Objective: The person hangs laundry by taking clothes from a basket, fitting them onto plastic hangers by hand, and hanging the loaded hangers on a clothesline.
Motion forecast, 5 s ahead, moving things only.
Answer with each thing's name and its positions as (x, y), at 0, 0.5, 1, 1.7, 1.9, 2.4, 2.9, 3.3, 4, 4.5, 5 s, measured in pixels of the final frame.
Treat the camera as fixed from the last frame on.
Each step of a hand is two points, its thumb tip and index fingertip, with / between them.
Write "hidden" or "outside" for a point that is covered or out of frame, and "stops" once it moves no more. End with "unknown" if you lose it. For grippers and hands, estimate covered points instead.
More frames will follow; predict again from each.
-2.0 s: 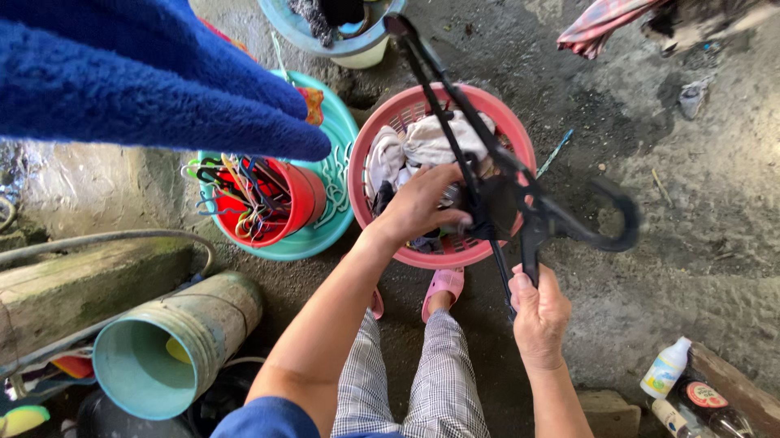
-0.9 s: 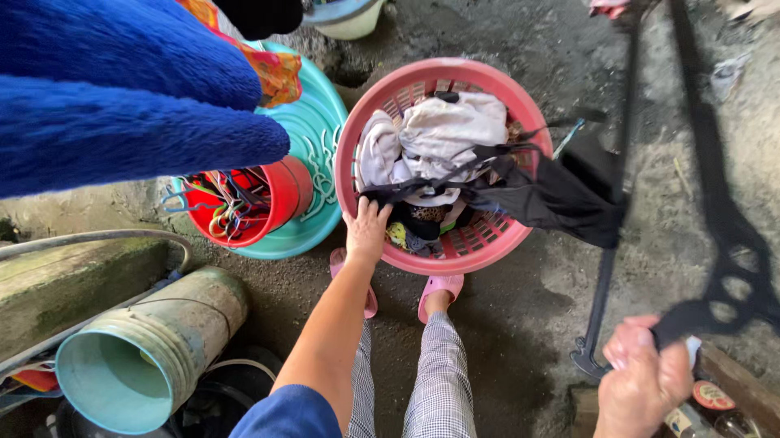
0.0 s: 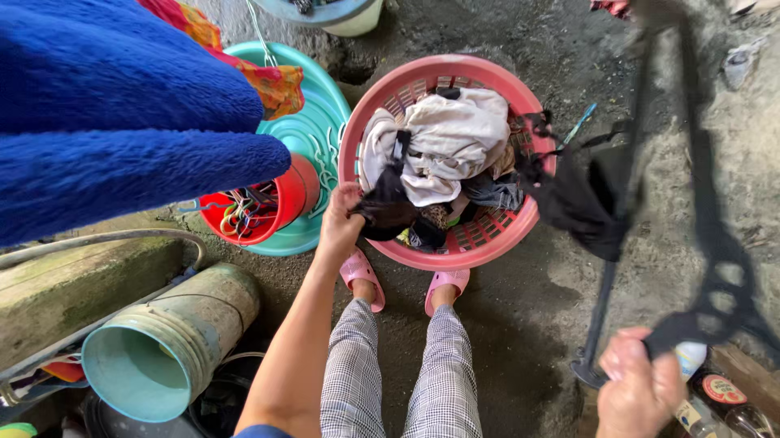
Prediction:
black plastic hanger: (719, 255) (549, 259) (481, 292) (582, 233) (562, 236) (585, 232) (603, 230) (568, 223) (544, 228) (543, 244) (637, 226)
plain black bra: (587, 201) (480, 225) (459, 217) (480, 201) (476, 206) (495, 203) (473, 169) (463, 175) (452, 182) (459, 192) (507, 186)
black bra with leopard-print lining: (388, 204) (453, 281) (550, 293) (527, 268) (533, 263) (520, 255) (519, 256) (483, 272) (484, 234) (518, 273) (552, 275)
left hand: (356, 220)/(355, 190) (437, 266)/(457, 254) (580, 256)/(599, 239) (485, 293)/(486, 276) (511, 303)/(516, 288) (474, 242)/(466, 193) (480, 279)/(478, 250) (495, 286)/(491, 262) (474, 267)/(487, 240) (499, 237)/(510, 252) (482, 273)/(494, 257)
right hand: (626, 346)/(623, 345) (539, 332)/(536, 325) (494, 353)/(502, 346) (547, 325)/(538, 325) (546, 321)/(542, 325) (549, 336)/(538, 336) (557, 343)/(542, 339) (537, 322)/(529, 324) (525, 314)/(517, 317) (534, 309)/(538, 312) (590, 326)/(576, 330)

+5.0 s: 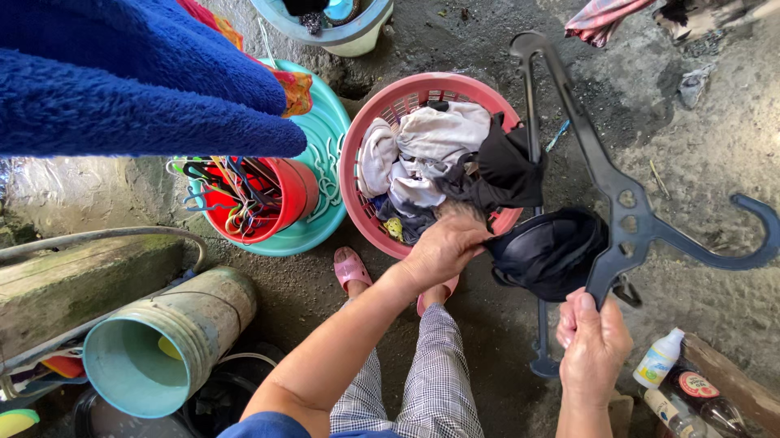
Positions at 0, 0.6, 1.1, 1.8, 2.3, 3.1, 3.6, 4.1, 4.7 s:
black plastic hanger: (626, 201) (557, 225) (577, 211) (598, 214) (658, 196) (624, 193) (595, 222) (550, 251) (458, 254)
plain black bra: (506, 168) (478, 176) (490, 154) (506, 162) (546, 134) (529, 141) (518, 176) (476, 186) (446, 195)
black bra with leopard-print lining: (548, 252) (514, 268) (531, 227) (498, 211) (530, 185) (512, 191) (525, 229) (505, 229) (476, 230)
white bra: (414, 189) (414, 189) (414, 189) (414, 189) (414, 189) (420, 199) (455, 246) (502, 267) (559, 293)
left hand: (483, 253)/(493, 237) (542, 232)/(545, 223) (518, 212)/(511, 193) (533, 284)/(547, 268) (425, 227)/(426, 220) (426, 215)/(425, 211) (408, 209)/(445, 204) (468, 234)/(498, 233) (530, 246)/(551, 244)
right hand: (585, 296)/(572, 301) (548, 298)/(542, 304) (549, 299)/(542, 301) (569, 298)/(562, 300) (599, 287)/(589, 298) (580, 286)/(571, 292) (570, 314)/(560, 315) (539, 341)/(531, 339) (507, 345)/(514, 334)

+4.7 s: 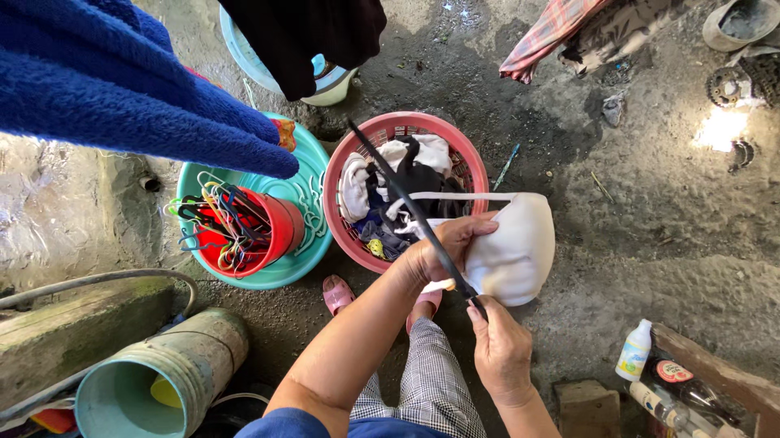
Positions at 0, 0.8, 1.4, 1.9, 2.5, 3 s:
black plastic hanger: (427, 231) (488, 221) (500, 229) (551, 221) (541, 230) (537, 218)
plain black bra: (414, 180) (419, 180) (433, 181) (457, 183) (445, 179) (429, 143)
black bra with leopard-print lining: (441, 209) (426, 241) (419, 216) (443, 229) (451, 244) (450, 224)
white bra: (509, 249) (456, 238) (476, 248) (496, 277) (472, 277) (482, 261)
left hand: (489, 226)/(507, 224) (404, 226)/(400, 197) (465, 232)/(461, 220) (532, 265)/(543, 257) (449, 201)/(447, 182) (488, 287)/(477, 268)
right hand: (473, 308)/(479, 298) (504, 308)/(500, 305) (511, 319)/(503, 318) (538, 317)/(531, 314) (539, 321)/(532, 319) (530, 314)/(524, 311)

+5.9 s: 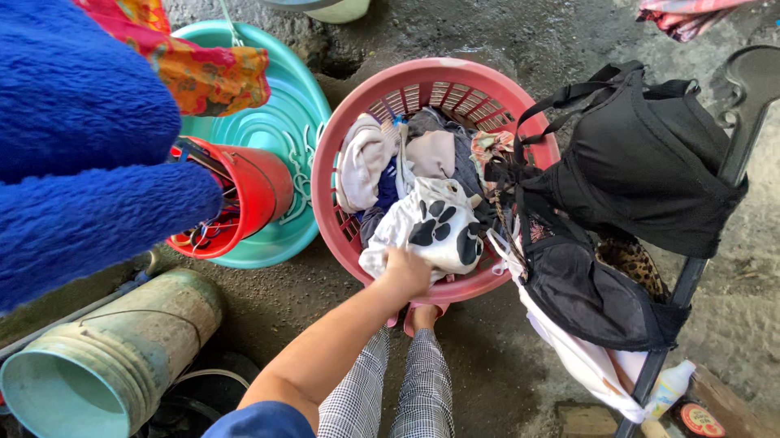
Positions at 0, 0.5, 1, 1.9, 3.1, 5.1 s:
white paw-print garment: (427, 229) (428, 245) stops
left hand: (420, 280)/(414, 267) (468, 232)/(480, 217) (396, 224)/(388, 210) unknown

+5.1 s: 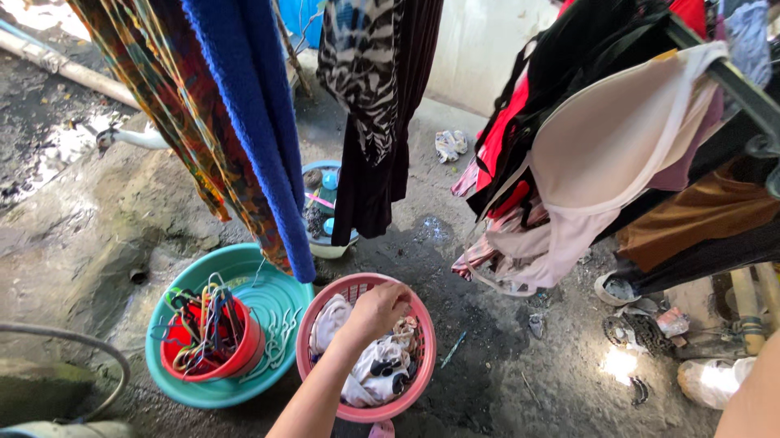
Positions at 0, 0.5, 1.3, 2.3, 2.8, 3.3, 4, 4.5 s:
plain black bra: (555, 73) (485, 159) hidden hidden hidden hidden hidden hidden
white bra: (615, 146) (539, 217) hidden hidden hidden hidden hidden hidden
blue shorts: (360, 327) (360, 327) (360, 327) (365, 320) (385, 302) (358, 296) (347, 308) (348, 306)
left hand: (405, 305)/(406, 298) (342, 333)/(347, 333) (327, 369)/(330, 367) (341, 344)/(342, 341) (353, 332)/(352, 330) (339, 320)/(336, 315) (276, 306)/(260, 297) (266, 300)/(261, 297)
right hand: (705, 28)/(714, 15) (435, 309)/(433, 294) (435, 374)/(432, 369) (379, 341)/(386, 337) (438, 330)/(440, 323) (399, 318)/(400, 305) (347, 363)/(345, 353) (348, 360)/(348, 352)

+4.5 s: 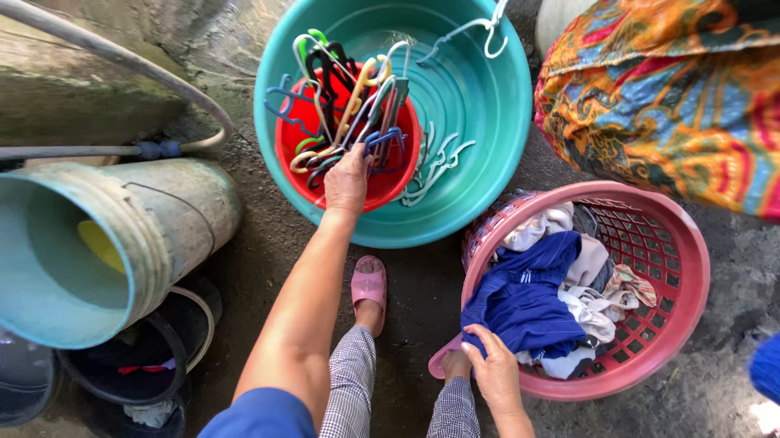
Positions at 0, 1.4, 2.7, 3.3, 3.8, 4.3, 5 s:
blue shorts: (526, 298) (534, 312) (505, 279) (557, 348) outside outside outside
blue plastic hanger: (380, 140) (330, 179) (408, 256) (518, 277) outside outside outside
white wire hanger: (372, 116) (355, 142) (396, 145) (386, 184) stops
left hand: (369, 158)/(361, 149) (315, 161)/(320, 162) (347, 210)/(351, 202) (382, 221)/(381, 202) outside outside outside
right hand: (465, 346)/(468, 328) (499, 344)/(497, 325) (460, 291)/(469, 293) (580, 400)/(569, 391) outside outside outside

